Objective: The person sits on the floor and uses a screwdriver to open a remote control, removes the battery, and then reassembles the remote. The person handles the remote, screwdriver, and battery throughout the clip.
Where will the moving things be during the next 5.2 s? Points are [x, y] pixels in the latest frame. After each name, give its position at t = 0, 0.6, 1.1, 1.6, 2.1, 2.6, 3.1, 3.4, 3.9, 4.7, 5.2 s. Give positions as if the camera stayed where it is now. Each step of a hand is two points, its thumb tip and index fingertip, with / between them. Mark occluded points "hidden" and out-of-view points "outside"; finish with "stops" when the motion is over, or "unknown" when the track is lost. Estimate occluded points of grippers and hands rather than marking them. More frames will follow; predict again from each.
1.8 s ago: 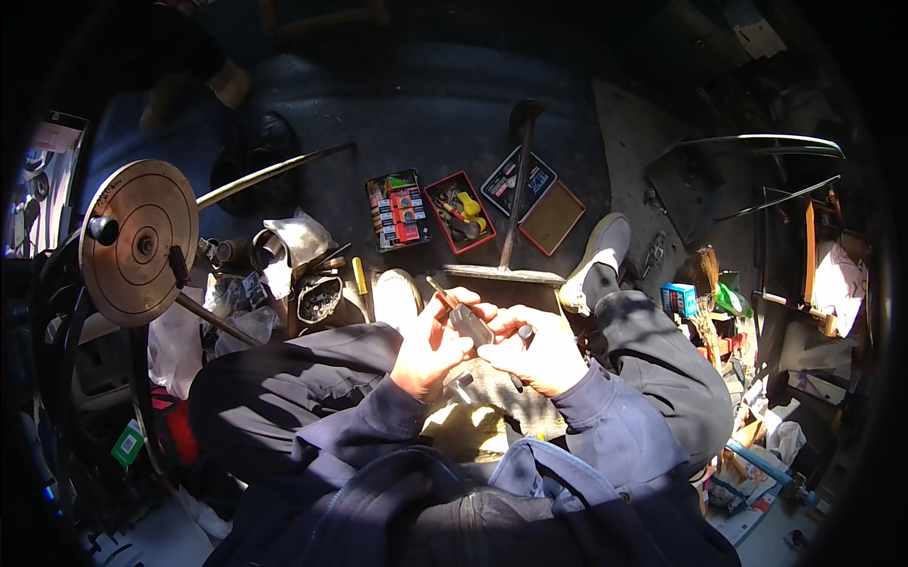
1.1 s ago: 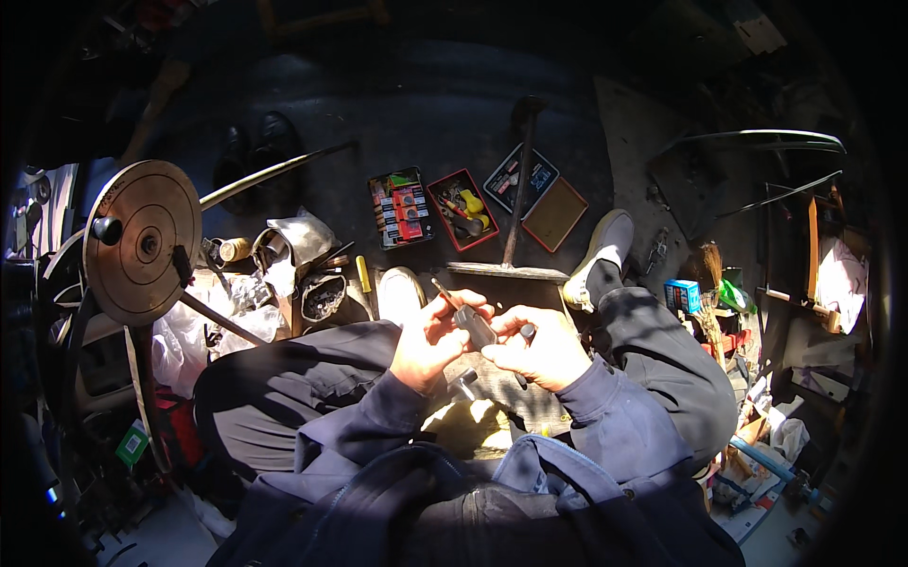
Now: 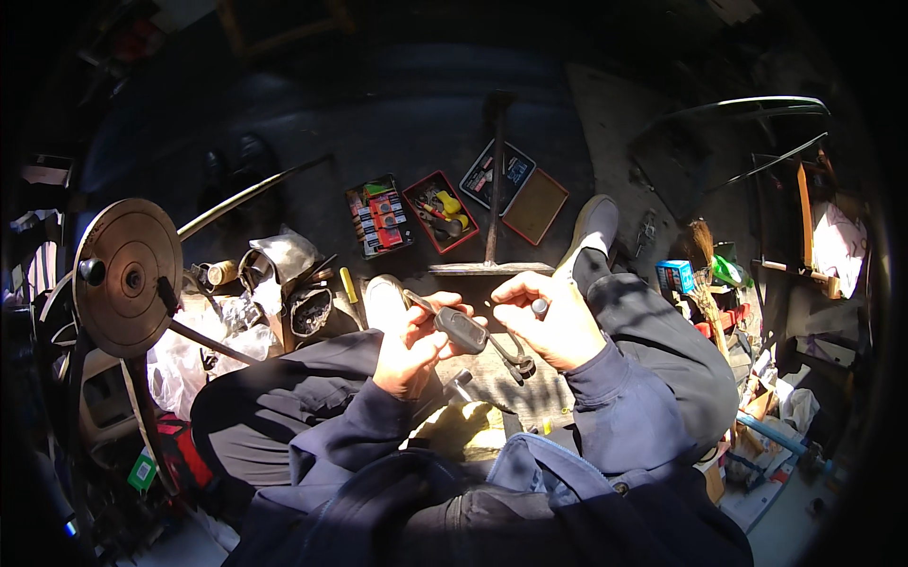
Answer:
black car key remote: [460, 329] [461, 332] [462, 330] [463, 330] [460, 328] [461, 328] [450, 320] [443, 312] [468, 322] [458, 350] [464, 346]
screwdriver with black-capped handle: [539, 308] [512, 302] [514, 313] [512, 313] [512, 310] [515, 301] [545, 297] [491, 324] [505, 323] [505, 336] [508, 327]
left hand: [446, 337]/[455, 296] [451, 338]/[458, 294] [455, 339]/[455, 289] [459, 340]/[458, 292] [459, 337]/[456, 291] [459, 339]/[457, 292] [438, 323]/[437, 286] [424, 322]/[419, 289] [455, 353]/[435, 292] [455, 361]/[445, 331] [474, 369]/[454, 333]
right hand: [502, 314]/[500, 299] [540, 266]/[523, 290] [520, 288]/[523, 298] [517, 293]/[522, 297] [517, 306]/[523, 284] [518, 310]/[527, 288] [526, 290]/[516, 290] [458, 345]/[456, 307] [477, 345]/[477, 304] [485, 352]/[461, 328] [489, 343]/[466, 327]

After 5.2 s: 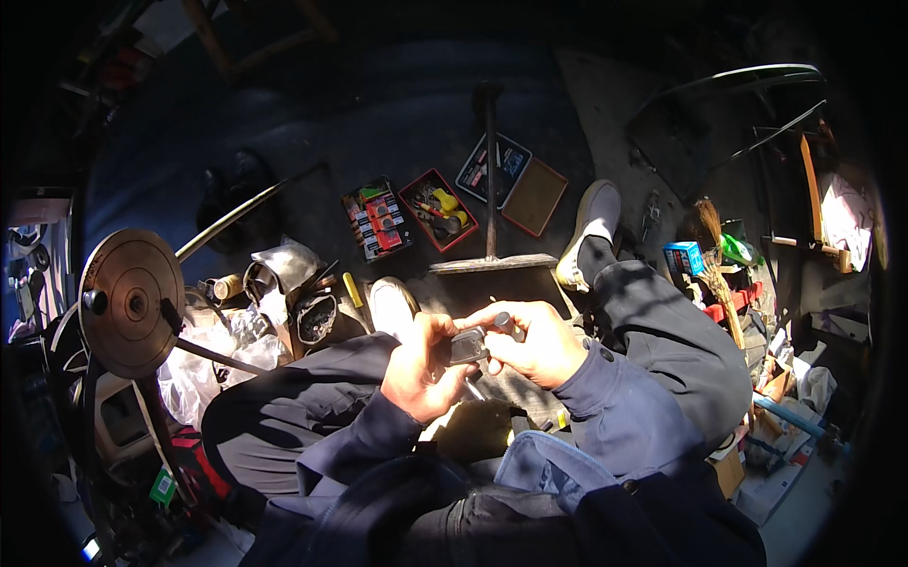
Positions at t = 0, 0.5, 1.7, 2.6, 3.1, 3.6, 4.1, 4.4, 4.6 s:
black car key remote: [464, 346] [465, 341] [462, 336] [460, 336] [458, 336] [460, 335] [464, 323] [469, 315] [470, 314]
screwdriver with black-capped handle: [506, 325] [512, 315] [507, 311] [506, 311] [503, 315] [504, 324] [516, 314] [526, 305] [528, 304]
left hand: [475, 369]/[453, 333] [468, 364]/[454, 323] [445, 353]/[446, 318] [448, 353]/[446, 316] [461, 356]/[452, 317] [474, 358]/[459, 316] [450, 349]/[450, 296] [442, 332]/[434, 287] [446, 329]/[441, 290]
right hand: [488, 342]/[465, 327] [486, 332]/[469, 324] [490, 326]/[472, 316] [487, 327]/[470, 318] [482, 334]/[466, 318] [473, 352]/[463, 316] [482, 342]/[473, 306] [492, 335]/[481, 294] [491, 334]/[482, 290]

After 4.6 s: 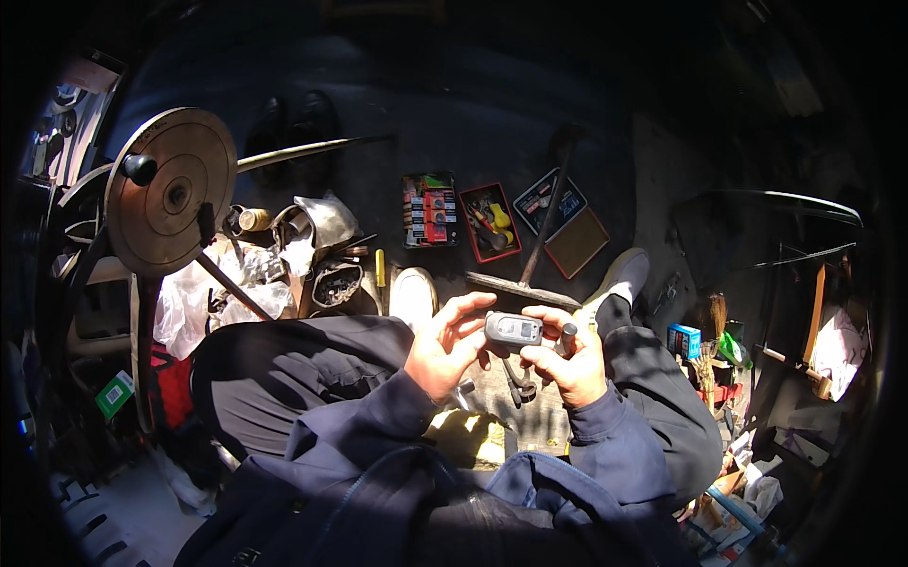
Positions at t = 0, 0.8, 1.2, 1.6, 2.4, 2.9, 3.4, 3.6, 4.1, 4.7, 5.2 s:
black car key remote: [512, 329] [533, 333] [532, 340] [526, 353] [511, 377] [506, 367] [502, 359] [502, 355] [503, 345] [496, 338] [492, 333]
screwdriver with black-capped handle: [567, 336] [585, 328] [586, 334] [582, 345] [547, 369] [550, 363] stops
left hand: [488, 335]/[491, 298] [500, 354]/[517, 313] [496, 348]/[514, 323] [488, 332]/[510, 332] [499, 335]/[531, 355] [498, 334]/[531, 348] [498, 326]/[527, 328] [497, 326]/[524, 327] [494, 324]/[517, 322] [477, 317]/[512, 318] [472, 313]/[507, 312]
right hand: [527, 353]/[529, 310] [551, 351]/[548, 310] [550, 360]/[545, 318] [542, 373]/[539, 327] [532, 383]/[509, 354] [528, 374]/[512, 339] [523, 369]/[513, 336] [523, 363]/[514, 336] [521, 363]/[517, 345] [517, 364]/[513, 351] [512, 364]/[512, 349]

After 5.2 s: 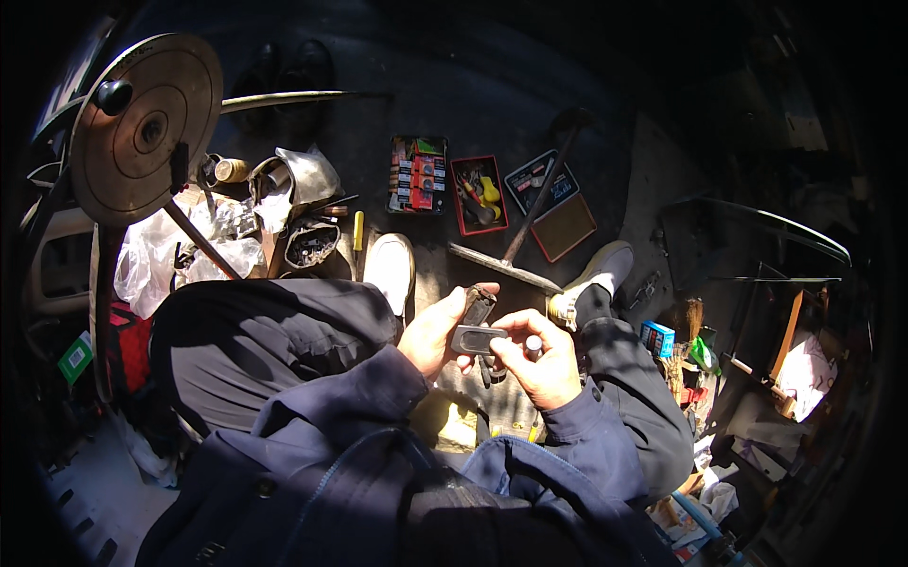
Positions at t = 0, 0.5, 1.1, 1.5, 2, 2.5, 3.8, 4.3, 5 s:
black car key remote: [477, 310] [455, 297] [458, 301] [459, 299] [459, 302] [473, 308] [470, 308] [473, 310] [477, 320]
screwdriver with black-capped handle: [533, 346] [497, 357] [485, 358] [484, 355] [486, 357] [515, 324] [564, 323] [549, 315] [548, 306]
black key remote shell cover: [478, 340] [448, 348] [447, 348] [450, 343] [450, 350] [460, 354] [457, 357] stops
left hand: [459, 287]/[494, 290] [430, 275]/[472, 271] [441, 288]/[469, 278] [449, 293]/[463, 281] [458, 299]/[463, 282] [470, 312]/[480, 296] [460, 316]/[474, 297] [463, 319]/[478, 300] [470, 326]/[482, 301]
right hand: [495, 345]/[496, 329] [460, 357]/[465, 363] [457, 355]/[461, 355] [457, 356]/[462, 361] [458, 360]/[465, 368] [488, 323]/[496, 291] [579, 284]/[548, 286] [558, 299]/[533, 294] [576, 274]/[540, 297]

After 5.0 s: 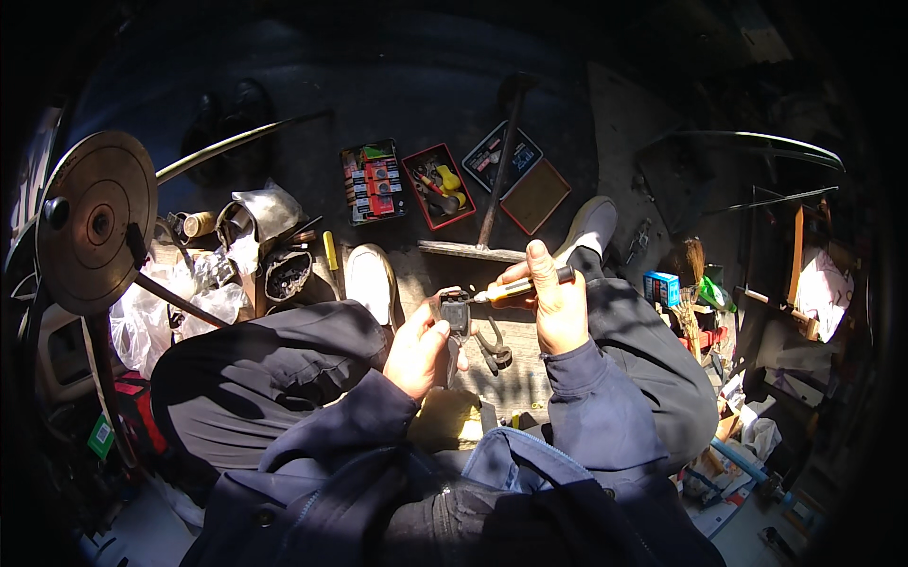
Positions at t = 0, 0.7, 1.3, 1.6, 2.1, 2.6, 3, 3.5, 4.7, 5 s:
black car key remote: [454, 315] [443, 306] [434, 301] [430, 298] [432, 299] [437, 297] [490, 269] [511, 203] [521, 190] [520, 192]
screwdriver with black-capped handle: [519, 286] [487, 316] [480, 305] [472, 309] [471, 301] [563, 280] [778, 334] [770, 295] stops
black key remote shell cover: [448, 361] [443, 357] [441, 349] [439, 349] [439, 349] [440, 346] [481, 309] hidden hidden hidden
small square remote module with coin battery: hidden hidden hidden hidden [444, 302] [514, 269] [742, 295] [756, 293] [754, 304] [756, 301]
left hand: [447, 324]/[457, 295] [440, 319]/[448, 292] [431, 316]/[432, 282] [433, 318]/[434, 286] [434, 316]/[437, 285] [431, 304]/[439, 288] [490, 271]/[496, 259] [514, 202]/[517, 200] [521, 200]/[527, 173] [515, 203]/[527, 176]
right hand: [540, 246]/[511, 278] [460, 316]/[457, 305] [451, 307]/[450, 300] [447, 311]/[447, 303] [443, 310]/[448, 297] [528, 268]/[529, 262] [756, 305]/[752, 282] [768, 293]/[757, 277] [761, 301]/[748, 280] [766, 297]/[742, 276]

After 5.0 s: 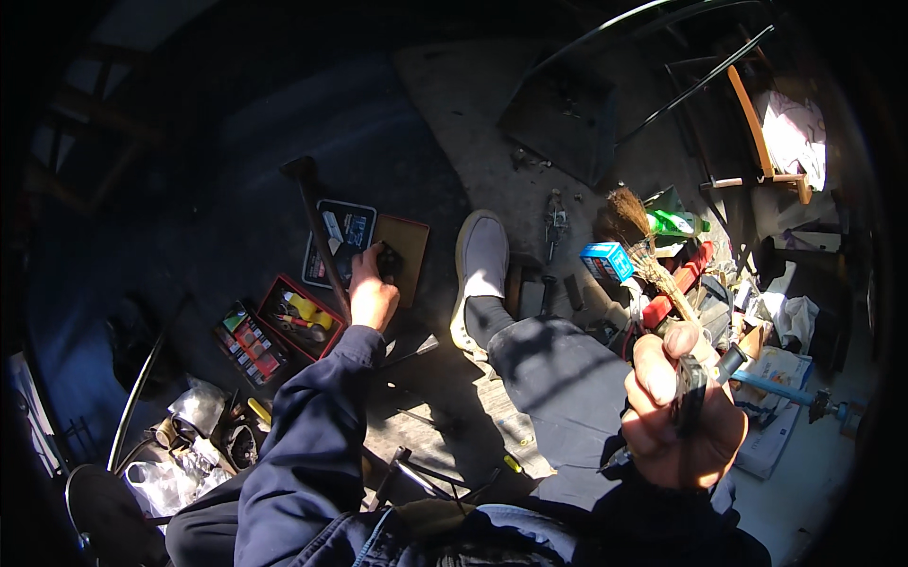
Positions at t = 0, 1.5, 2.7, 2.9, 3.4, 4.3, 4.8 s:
black car key remote: [387, 262] [367, 287] stops
screwdriver with black-capped handle: [721, 371] [382, 509] [378, 538] [377, 539] [376, 539] [384, 515] [391, 502]
small square remote module with coin battery: [688, 395] [333, 527] [328, 519] [329, 524] [335, 525] [347, 510] [354, 508]
left hand: [385, 280]/[380, 245] [351, 548]/[316, 503] [332, 540]/[301, 488] [339, 546]/[310, 490] [342, 543]/[323, 497] [341, 526]/[331, 479] [317, 516]/[345, 484]
right hand: [707, 388]/[662, 339] [342, 524]/[330, 504] [349, 532]/[313, 507] [354, 533]/[315, 514] [365, 531]/[322, 518] [357, 521]/[329, 493] [364, 520]/[339, 476]

